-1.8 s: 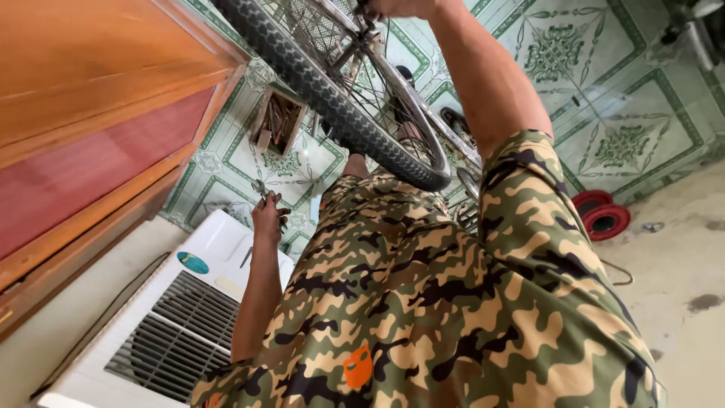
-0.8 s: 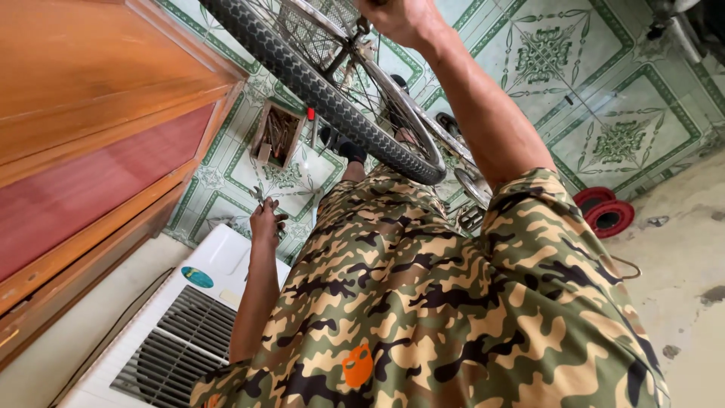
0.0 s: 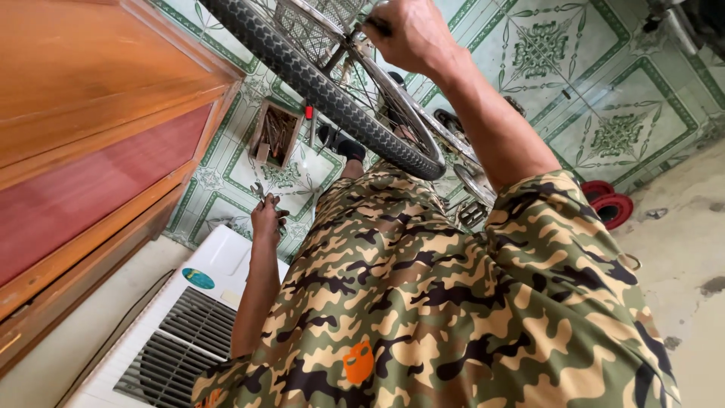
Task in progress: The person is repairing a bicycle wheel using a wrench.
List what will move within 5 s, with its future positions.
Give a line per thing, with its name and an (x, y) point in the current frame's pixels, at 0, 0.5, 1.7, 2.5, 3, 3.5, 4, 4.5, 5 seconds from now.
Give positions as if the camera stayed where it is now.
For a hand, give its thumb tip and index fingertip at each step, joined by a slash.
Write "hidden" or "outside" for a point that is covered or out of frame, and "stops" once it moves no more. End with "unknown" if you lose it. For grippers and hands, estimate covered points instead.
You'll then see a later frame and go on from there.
dark-handled open-end wrench: (374, 23) (383, 42) (344, 16) (363, 16) (349, 13) (330, 10) (385, 45) hidden hidden
right hand: (369, 28)/(377, 31) (390, 49)/(385, 40) (336, 27)/(339, 8) (376, 15)/(373, 13) unknown

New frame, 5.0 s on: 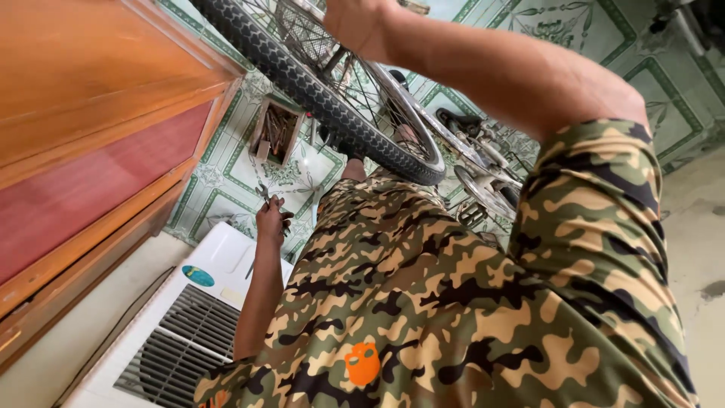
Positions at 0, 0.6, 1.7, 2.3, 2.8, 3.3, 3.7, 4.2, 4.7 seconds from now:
dark-handled open-end wrench: hidden (373, 29) (372, 16) (368, 14) (365, 11) (368, 9) (367, 13) (366, 10) (370, 14)

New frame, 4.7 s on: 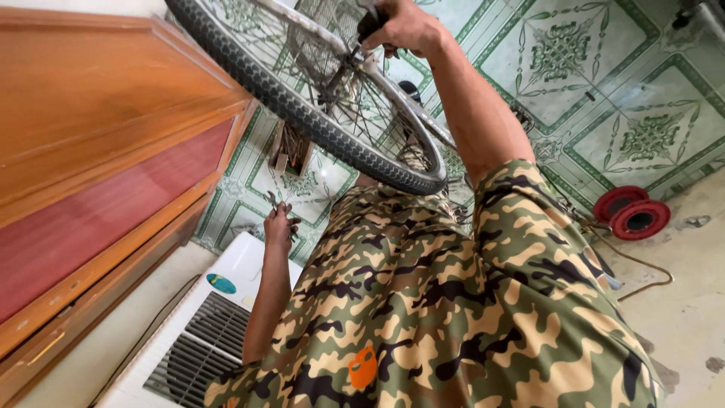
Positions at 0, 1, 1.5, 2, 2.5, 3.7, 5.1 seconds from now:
small silver wrench: (273, 201) (281, 181) (318, 185) (330, 193) (300, 172) (248, 187) (240, 247)
dark-handled open-end wrench: (370, 22) (518, 200) (464, 213) (447, 207) (365, 156) (340, 152) (329, 104)
left hand: (281, 201)/(285, 202) (290, 183)/(292, 185) (328, 189)/(328, 193) (339, 197)/(343, 202) (305, 172)/(314, 170) (252, 191)/(262, 192) (248, 249)/(255, 254)
right hand: (365, 42)/(365, 26) (503, 194)/(507, 190) (453, 214)/(457, 213) (432, 213)/(434, 210) (358, 162)/(364, 159) (336, 160)/(337, 152) (325, 110)/(331, 109)

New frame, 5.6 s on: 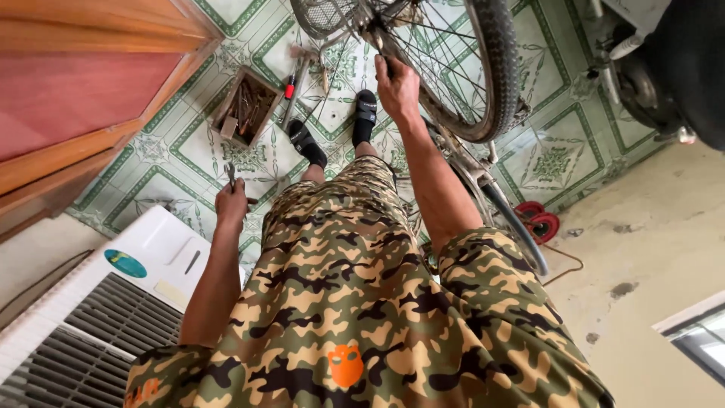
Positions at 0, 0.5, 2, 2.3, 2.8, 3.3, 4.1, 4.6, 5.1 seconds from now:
small silver wrench: (231, 177) (227, 189) (222, 204) (216, 193) (211, 174) (206, 180) (215, 168) (223, 129) (220, 146)
dark-handled open-end wrench: (384, 57) (380, 53) hidden (268, 38) (356, 108) (368, 48) (362, 53) (356, 26) (327, 44)
left hand: (241, 179)/(246, 185) (236, 189)/(242, 197) (232, 205)/(238, 208) (226, 194)/(233, 199) (222, 178)/(228, 186) (216, 183)/(222, 190) (226, 173)/(231, 181) (236, 132)/(245, 132) (236, 149)/(240, 152)

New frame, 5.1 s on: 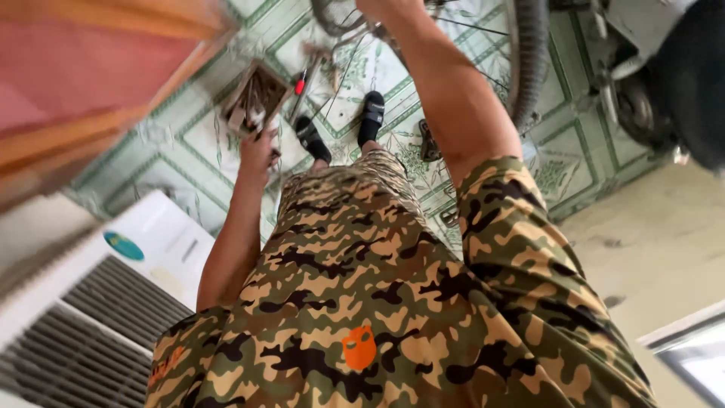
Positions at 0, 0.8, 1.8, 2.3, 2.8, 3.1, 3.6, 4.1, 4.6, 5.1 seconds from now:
small silver wrench: (255, 122) (213, 170) (223, 183) (229, 191) (231, 189) (234, 194) (242, 217) (230, 201) (237, 205) (258, 240)
dark-handled open-end wrench: (385, 25) (337, 48) (412, 55) (407, 48) (415, 56) (423, 54) (420, 54) (419, 56) (424, 77) (428, 97)
left hand: (271, 127)/(273, 131) (223, 172)/(231, 174) (233, 186)/(237, 188) (239, 193)/(243, 196) (242, 191)/(246, 195) (244, 194)/(250, 196) (252, 218)/(257, 219) (240, 202)/(247, 204) (248, 210)/(255, 210) (266, 238)/(272, 238)
right hand: (360, 11)/(362, 11) (342, 63)/(352, 54) (409, 67)/(410, 62) (399, 55)/(401, 49) (414, 67)/(421, 60) (424, 61)/(430, 55) (428, 70)/(432, 66) (428, 65)/(429, 63) (409, 7)/outside outside

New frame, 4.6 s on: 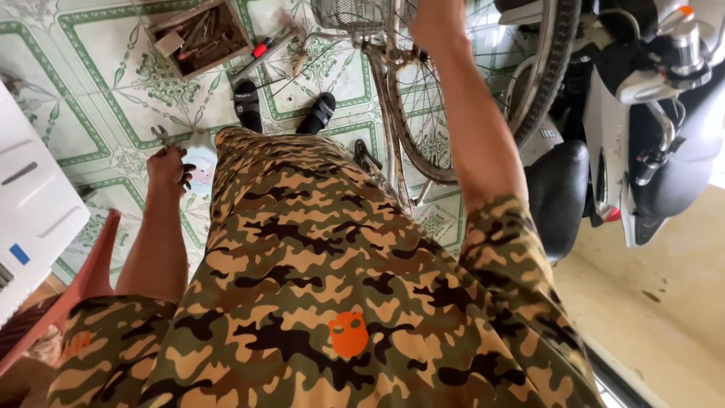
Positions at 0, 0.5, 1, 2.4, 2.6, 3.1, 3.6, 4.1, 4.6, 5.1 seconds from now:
small silver wrench: (162, 136) (169, 186) (160, 92) (181, 106) (177, 112) (181, 112) (172, 132) (170, 184) (184, 94) (175, 121)
dark-handled open-end wrench: (414, 90) (411, 109) (409, 127) (422, 66) (423, 68) (426, 80) (430, 60) (434, 36) (435, 122) (430, 88)
left hand: (174, 147)/(181, 150) (181, 187)/(186, 189) (177, 103)/(182, 110) (194, 116)/(192, 120) (190, 122)/(189, 127) (194, 120)/(194, 125) (186, 140)/(189, 145) (184, 184)/(186, 186) (196, 105)/(198, 109) (187, 129)/(188, 134)
right hand: (423, 26)/(424, 13) outside/(399, 0) (404, 125)/(402, 115) (417, 76)/(419, 75) (417, 74)/(419, 75) (424, 85)/(426, 83) (410, 21)/(418, 29) (421, 28)/(427, 39) (430, 122)/(429, 115) (423, 104)/(429, 100)

